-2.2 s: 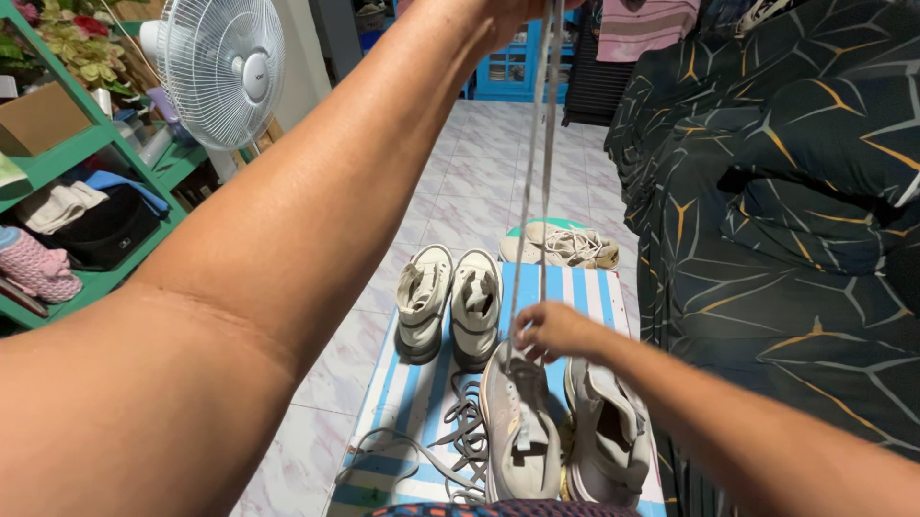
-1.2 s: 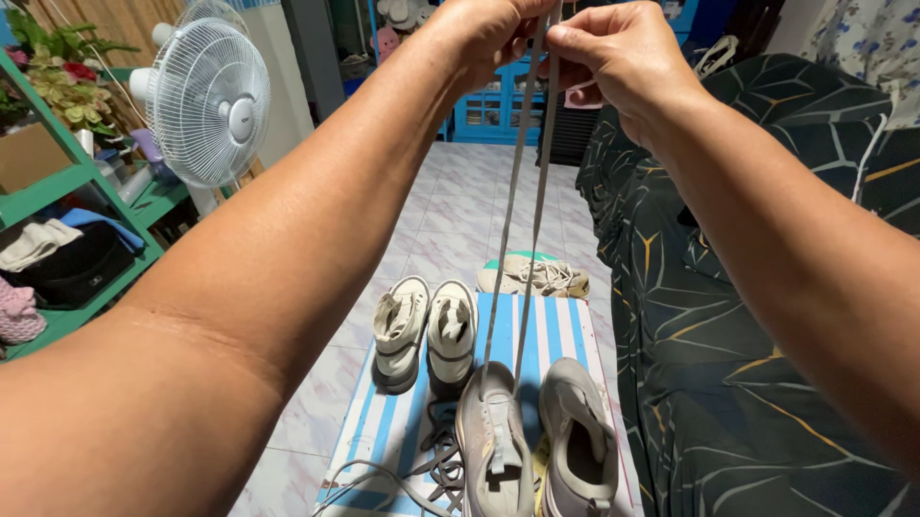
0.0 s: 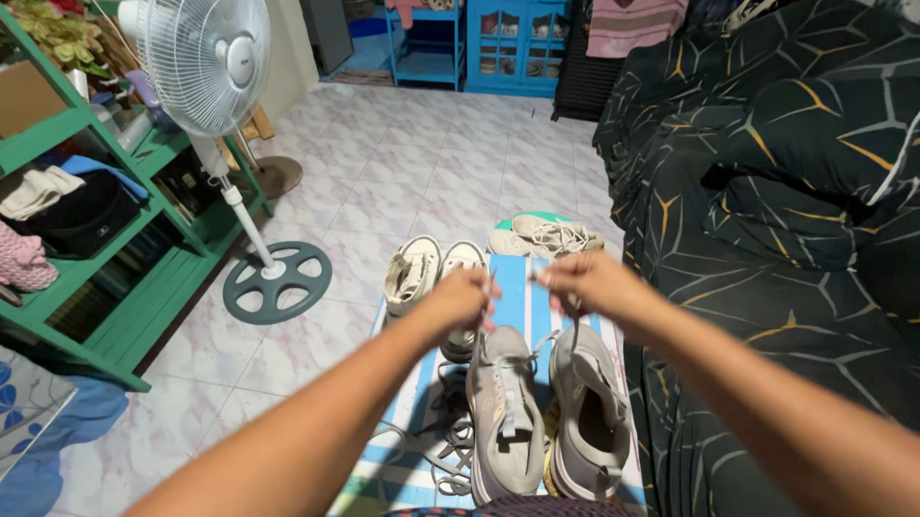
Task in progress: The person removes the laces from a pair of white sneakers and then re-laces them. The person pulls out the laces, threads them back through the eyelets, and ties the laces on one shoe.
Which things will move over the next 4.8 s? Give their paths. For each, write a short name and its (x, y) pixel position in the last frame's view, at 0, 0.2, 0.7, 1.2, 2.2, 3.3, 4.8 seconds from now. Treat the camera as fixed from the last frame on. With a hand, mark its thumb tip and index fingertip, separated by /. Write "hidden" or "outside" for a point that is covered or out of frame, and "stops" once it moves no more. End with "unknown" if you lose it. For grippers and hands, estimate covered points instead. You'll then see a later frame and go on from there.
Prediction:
light gray sneaker: (506, 414) (506, 414) (504, 400) (501, 393) (506, 406) (520, 382) (515, 397)
light gray shoelace: (533, 323) (516, 358) (509, 370) (503, 368) (496, 373) (504, 336) (492, 330)
left hand: (486, 296)/(497, 296) (489, 343)/(489, 348) (510, 405)/(467, 374) (485, 391)/(488, 374) (484, 393)/(499, 382) (495, 334)/(492, 335) (499, 406)/(472, 364)
right hand: (542, 279)/(532, 285) (529, 340)/(526, 344) (523, 371)/(526, 373) (515, 378)/(516, 377) (508, 381)/(510, 381) (510, 348)/(513, 348) (500, 303)/(502, 310)

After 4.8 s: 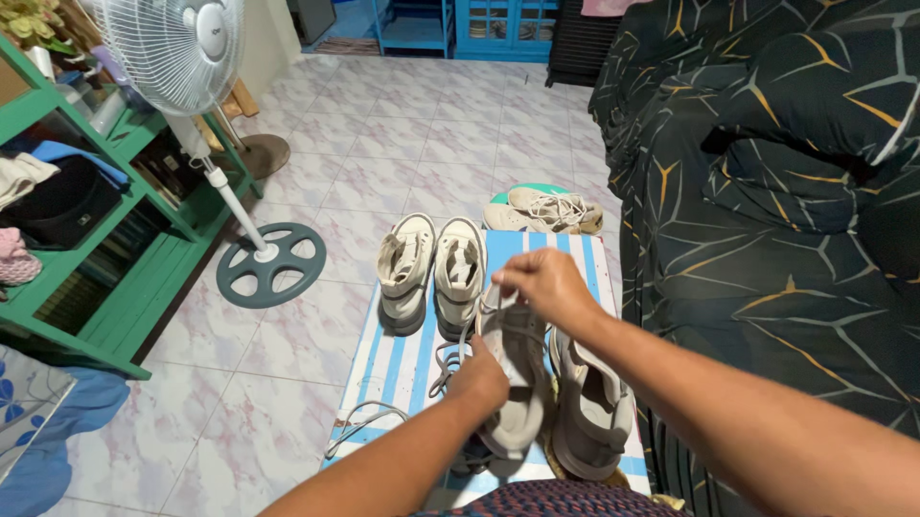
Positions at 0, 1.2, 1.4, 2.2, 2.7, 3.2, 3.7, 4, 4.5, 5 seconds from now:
light gray shoelace: (489, 304) hidden hidden (511, 315) (508, 302) (532, 334) (531, 331) (516, 300) (541, 277) (570, 231)
left hand: (498, 378)/(470, 338) (494, 369)/(467, 340) (494, 369)/(467, 340) (525, 363)/(490, 318) (511, 369)/(487, 327) (503, 314)/(503, 305) (502, 309)/(504, 304) (512, 275)/(513, 267) (513, 323)/(515, 307) (510, 345)/(500, 307)

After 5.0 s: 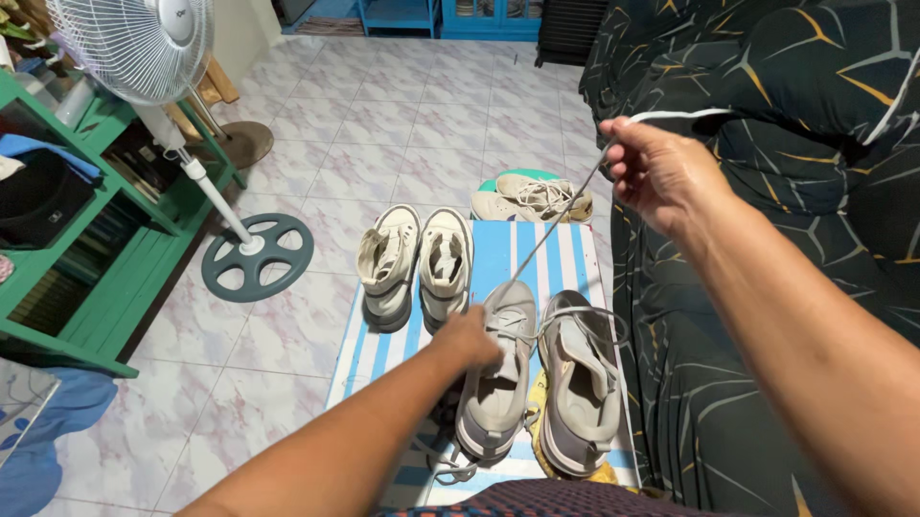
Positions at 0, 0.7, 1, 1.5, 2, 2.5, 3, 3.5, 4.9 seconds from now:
light gray shoelace: (553, 230) (540, 261) (532, 245) (508, 293) (507, 320) (519, 334) (518, 332) (519, 334) (525, 342)
left hand: (496, 345)/(485, 305) (544, 220)/(547, 232) (485, 270)/(480, 287) (525, 254)/(524, 262) (505, 295)/(510, 303) (505, 319)/(504, 321) (505, 324)/(504, 325) (499, 315)/(496, 321) (522, 370)/(486, 330)
right hand: (617, 124)/(605, 132) (556, 201)/(547, 207) (598, 198)/(588, 202) (519, 272)/(515, 283) (545, 342)/(524, 335) (522, 344)/(545, 347) (532, 335)/(533, 337) (531, 336)/(530, 335) (551, 332)/(551, 329)

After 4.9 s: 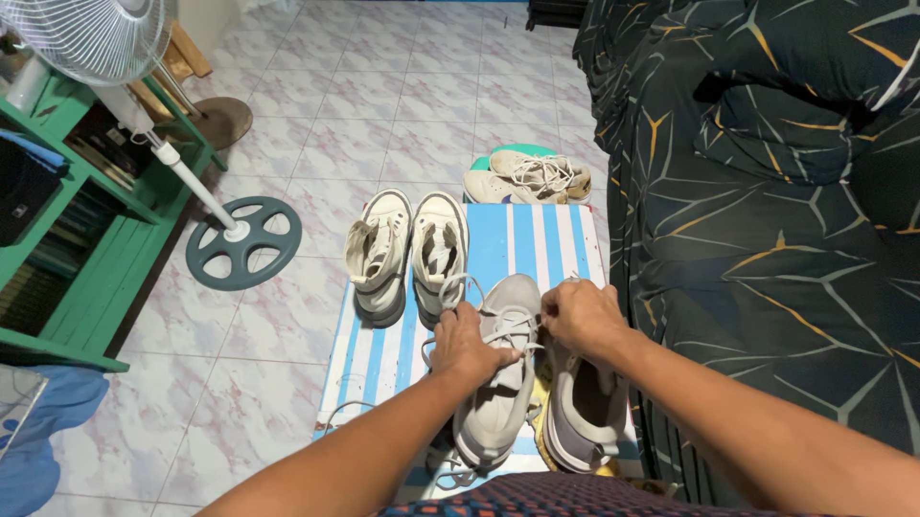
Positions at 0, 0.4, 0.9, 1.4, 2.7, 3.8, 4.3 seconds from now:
light gray shoelace: (517, 329) (525, 322) (616, 274) (509, 323) (523, 318) (503, 337) (510, 334)
left hand: (515, 358)/(477, 318) (499, 362)/(453, 316) (493, 352)/(449, 294) (501, 353)/(452, 310) (490, 343)/(456, 324) (484, 324)/(483, 325) (498, 322)/(497, 321)
right hand: (543, 318)/(543, 314) (583, 277)/(585, 275) (826, 182)/(824, 191) (546, 311)/(536, 299) (582, 304)/(568, 282) (524, 339)/(522, 335) (526, 333)/(528, 336)

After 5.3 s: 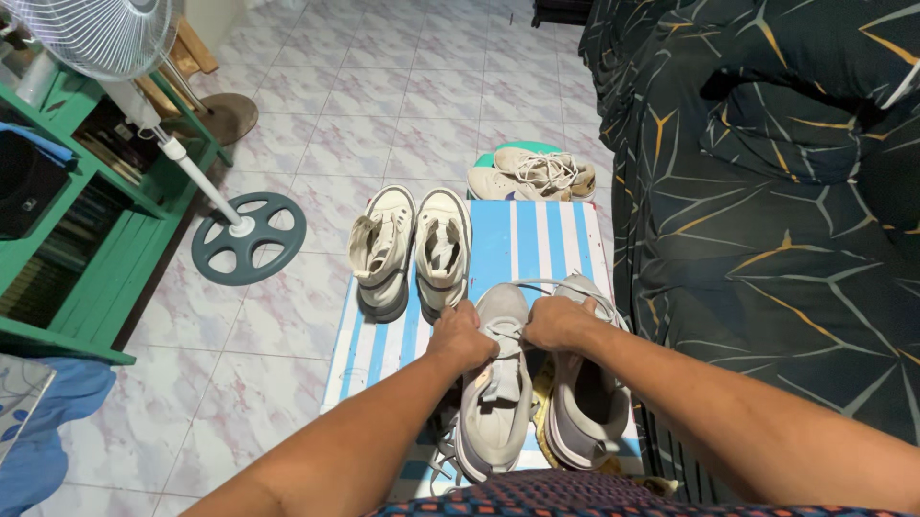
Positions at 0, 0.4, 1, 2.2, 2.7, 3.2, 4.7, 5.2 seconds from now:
light gray sneaker: (496, 382) (494, 378) (489, 385) (476, 387) (480, 389) (480, 389) (491, 383) (480, 386)
light gray shoelace: (507, 333) (507, 331) (512, 321) (607, 239) (592, 299) (498, 334) (481, 348) (466, 338)
left hand: (490, 349)/(473, 322) (483, 345)/(482, 321) (476, 334)/(472, 337) (456, 347)/(453, 329) (433, 369)/(429, 367) (375, 264)/(379, 265) (473, 341)/(476, 344) (420, 329)/(425, 328)
right hand: (528, 335)/(536, 337) (530, 335)/(529, 333) (567, 284)/(555, 283) (873, 7)/(869, 17) (765, 66)/(740, 82) (602, 219)/(584, 225) (485, 345)/(493, 343) (507, 357)/(487, 316)

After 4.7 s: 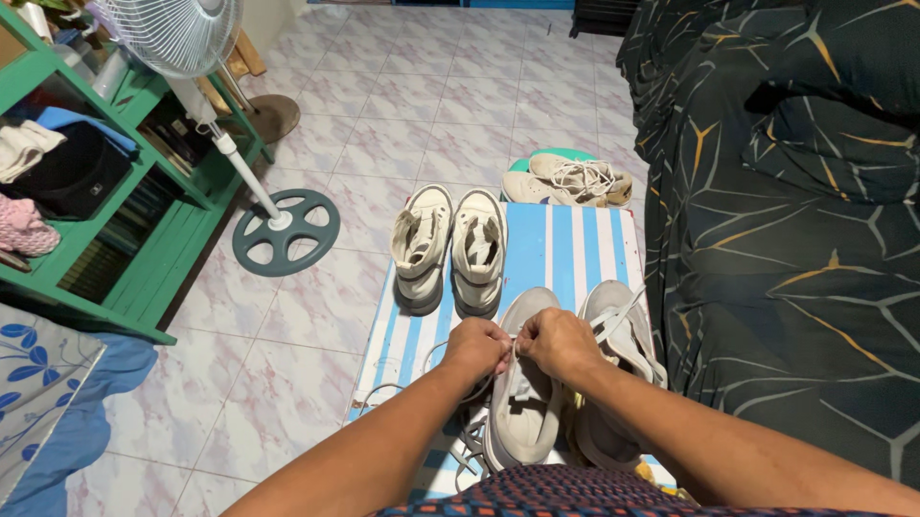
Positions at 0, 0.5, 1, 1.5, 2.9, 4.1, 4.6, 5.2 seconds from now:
light gray shoelace: (515, 349) (499, 339) (459, 341) (511, 338) (515, 340) (512, 345) (516, 323) (599, 286)
left hand: (505, 342)/(509, 346) (455, 326)/(460, 326) (311, 350)/(309, 346) (463, 345)/(477, 334) (497, 359)/(494, 345) (487, 340)/(485, 347) (537, 281)/(526, 303) (531, 317)/(532, 325)
right hand: (519, 346)/(527, 345) (542, 359)/(524, 317) (545, 362)/(536, 314) (535, 360)/(559, 358) (550, 361)/(560, 360) (549, 367)/(558, 363) (517, 315)/(511, 308) (712, 208)/(688, 222)

